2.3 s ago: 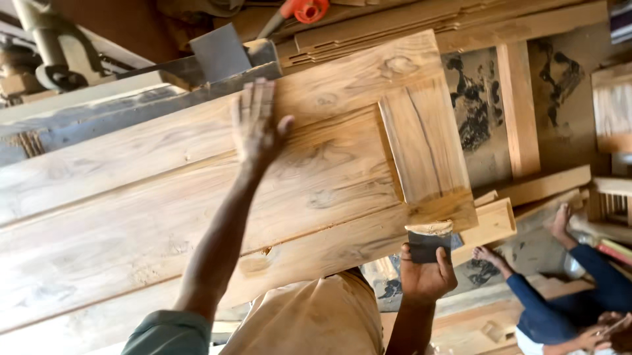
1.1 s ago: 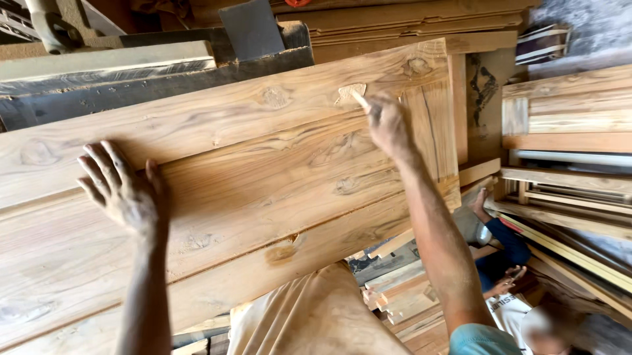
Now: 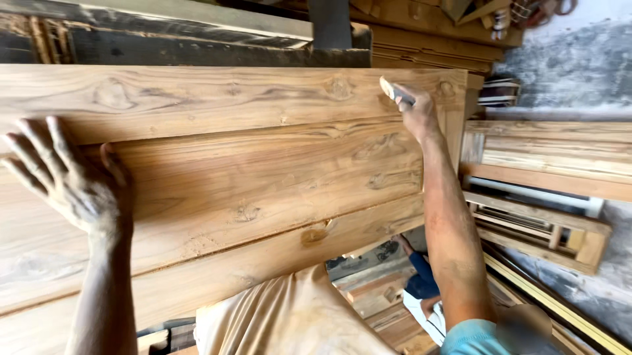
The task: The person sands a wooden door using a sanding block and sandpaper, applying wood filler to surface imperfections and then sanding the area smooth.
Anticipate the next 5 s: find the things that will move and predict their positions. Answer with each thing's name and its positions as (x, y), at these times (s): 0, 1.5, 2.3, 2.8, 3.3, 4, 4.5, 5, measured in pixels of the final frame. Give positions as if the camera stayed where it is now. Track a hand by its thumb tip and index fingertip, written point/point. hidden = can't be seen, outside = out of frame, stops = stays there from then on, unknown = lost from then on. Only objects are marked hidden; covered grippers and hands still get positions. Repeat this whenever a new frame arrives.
flat metal putty scraper with wood filler: (397, 93) (348, 87) (285, 110) (283, 128) (269, 126) (300, 96) (222, 99) (241, 85)
left hand: (98, 139)/(46, 118) (91, 137)/(34, 115) (89, 146)/(33, 124) (89, 147)/(34, 125) (81, 159)/(20, 141) (91, 155)/(26, 140) (190, 163)/(168, 117) outside
right hand: (396, 98)/(392, 84) (352, 94)/(350, 80) (293, 122)/(287, 107) (295, 137)/(285, 130) (279, 122)/(258, 126) (307, 103)/(290, 94) (240, 120)/(222, 94) (250, 93)/(242, 80)

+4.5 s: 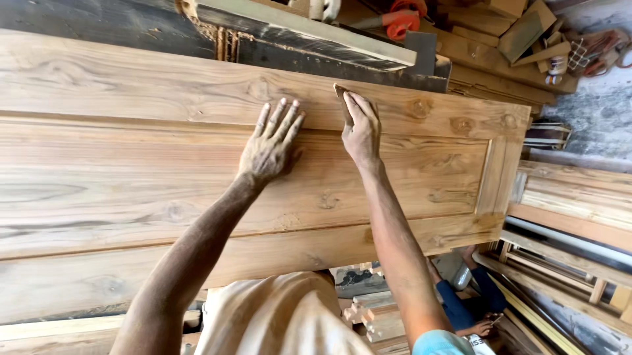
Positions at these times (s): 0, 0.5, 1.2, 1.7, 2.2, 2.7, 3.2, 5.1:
flat metal putty scraper with wood filler: (343, 101) (354, 93) (350, 89) (307, 110) (336, 111) (295, 126) (289, 108) (276, 109)
left hand: (302, 147)/(297, 108) (96, 121)/(48, 94) (40, 119)/outside (40, 117)/outside (36, 122)/outside (27, 116)/outside (32, 118)/outside unknown
right hand: (350, 119)/(345, 96) (360, 99)/(356, 89) (353, 94)/(352, 85) (312, 119)/(309, 103) (335, 120)/(336, 111) (305, 130)/(300, 120) (294, 114)/(291, 104) (290, 96)/(265, 108)

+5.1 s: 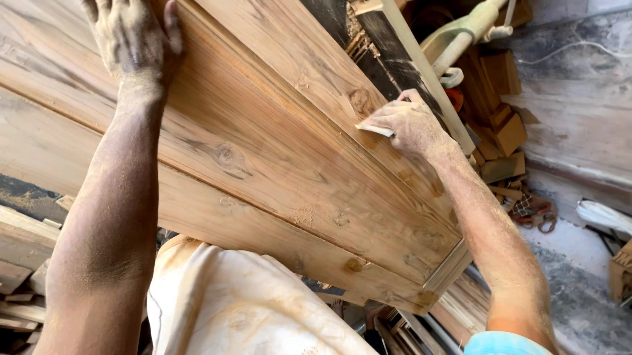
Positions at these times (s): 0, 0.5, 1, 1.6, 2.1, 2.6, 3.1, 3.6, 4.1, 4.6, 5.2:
flat metal putty scraper with wood filler: (375, 129) (353, 113) (374, 130) (299, 79) (290, 80) (333, 69) (290, 81) (324, 57) (321, 84) (315, 223) (328, 245)
right hand: (393, 127)/(368, 122) (364, 112)/(348, 105) (386, 131)/(368, 127) (289, 100)/(308, 70) (289, 93)/(296, 77) (336, 81)/(334, 61) (303, 92)/(298, 76) (327, 72)/(323, 49) (312, 90)/(321, 78) (316, 225)/(328, 214) (327, 250)/(342, 235)

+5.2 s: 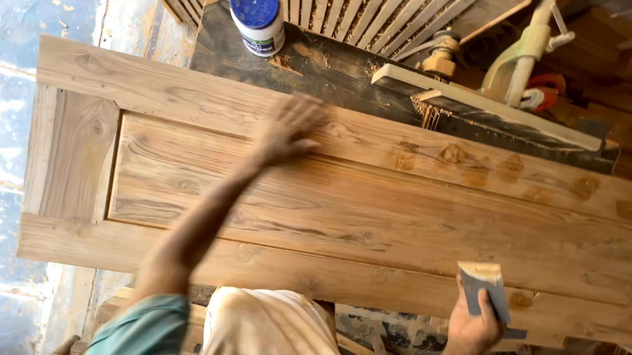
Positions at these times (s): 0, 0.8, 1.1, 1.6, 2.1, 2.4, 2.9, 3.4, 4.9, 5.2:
flat metal putty scraper with wood filler: (484, 289) (386, 183) (340, 135) (323, 148) (318, 145) (343, 136) (337, 131) (286, 134) (74, 90) (52, 122)
left hand: (311, 148)/(318, 109) (276, 132)/(278, 94) unknown
right hand: (485, 294)/(492, 276) (381, 183)/(383, 168) (343, 149)/(346, 129) (324, 151)/(323, 149) (316, 148)/(318, 141) (340, 143)/(345, 136) (333, 134)/(338, 128) (282, 134)/(290, 126) (71, 91)/(81, 91) (50, 115)/(53, 113)

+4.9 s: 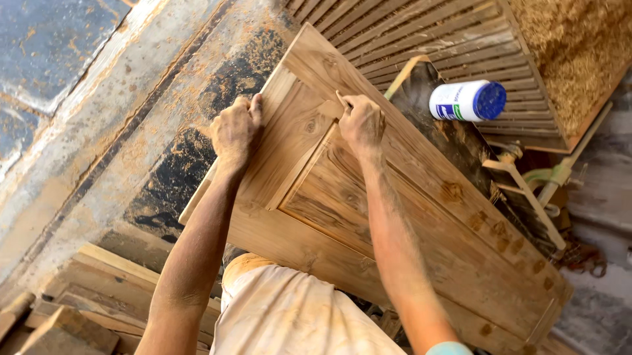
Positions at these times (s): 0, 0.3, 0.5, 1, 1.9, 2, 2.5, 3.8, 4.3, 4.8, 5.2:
flat metal putty scraper with wood filler: (343, 101) (309, 118) (323, 91) (288, 104) (312, 89) (314, 99) (285, 79) (334, 112) (362, 91) (336, 97) (325, 47)
left hand: (258, 95)/(249, 111) (252, 93)/(243, 113) (253, 95)/(246, 117) (240, 92)/(243, 113) (216, 97)/(214, 90) (218, 96)/(213, 89) (221, 88)/(207, 83) (243, 94)/(238, 110) (251, 94)/(240, 113) (246, 93)/(237, 114) (247, 89)/(237, 119)
right hand: (344, 102)/(343, 102) (317, 115)/(312, 110) (324, 92)/(324, 100) (292, 101)/(294, 95) (319, 88)/(319, 84) (323, 98)/(322, 94) (281, 88)/(283, 72) (349, 107)/(326, 111) (362, 91)/(346, 87) (339, 92)/(327, 86) (333, 45)/(317, 47)

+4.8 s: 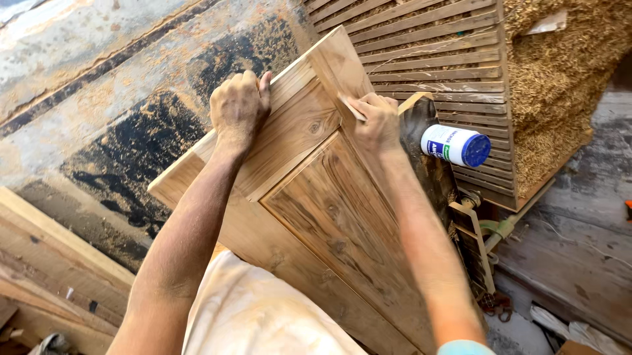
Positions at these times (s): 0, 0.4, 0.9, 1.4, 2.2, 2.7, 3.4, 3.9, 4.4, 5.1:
flat metal putty scraper with wood filler: (353, 107) (357, 57) (358, 98) (348, 126) (354, 114) (336, 60) (365, 134) (344, 285) (283, 337) (186, 340)
left hand: (269, 74)/(251, 92) (269, 71)/(248, 97) (271, 70)/(249, 96) (266, 72)/(247, 103) (270, 70)/(252, 98) (267, 69)/(249, 100) (281, 82)/(261, 72) (282, 128)/(316, 128) (247, 186)/(283, 175) (251, 178)/(293, 181)
right hand: (358, 104)/(347, 95) (365, 57)/(350, 53) (367, 94)/(350, 91) (350, 127)/(346, 115) (366, 115)/(348, 106) (344, 63)/(329, 61) (373, 144)/(364, 134) (342, 290)/(348, 279) (281, 341)/(294, 333) outside/(198, 353)

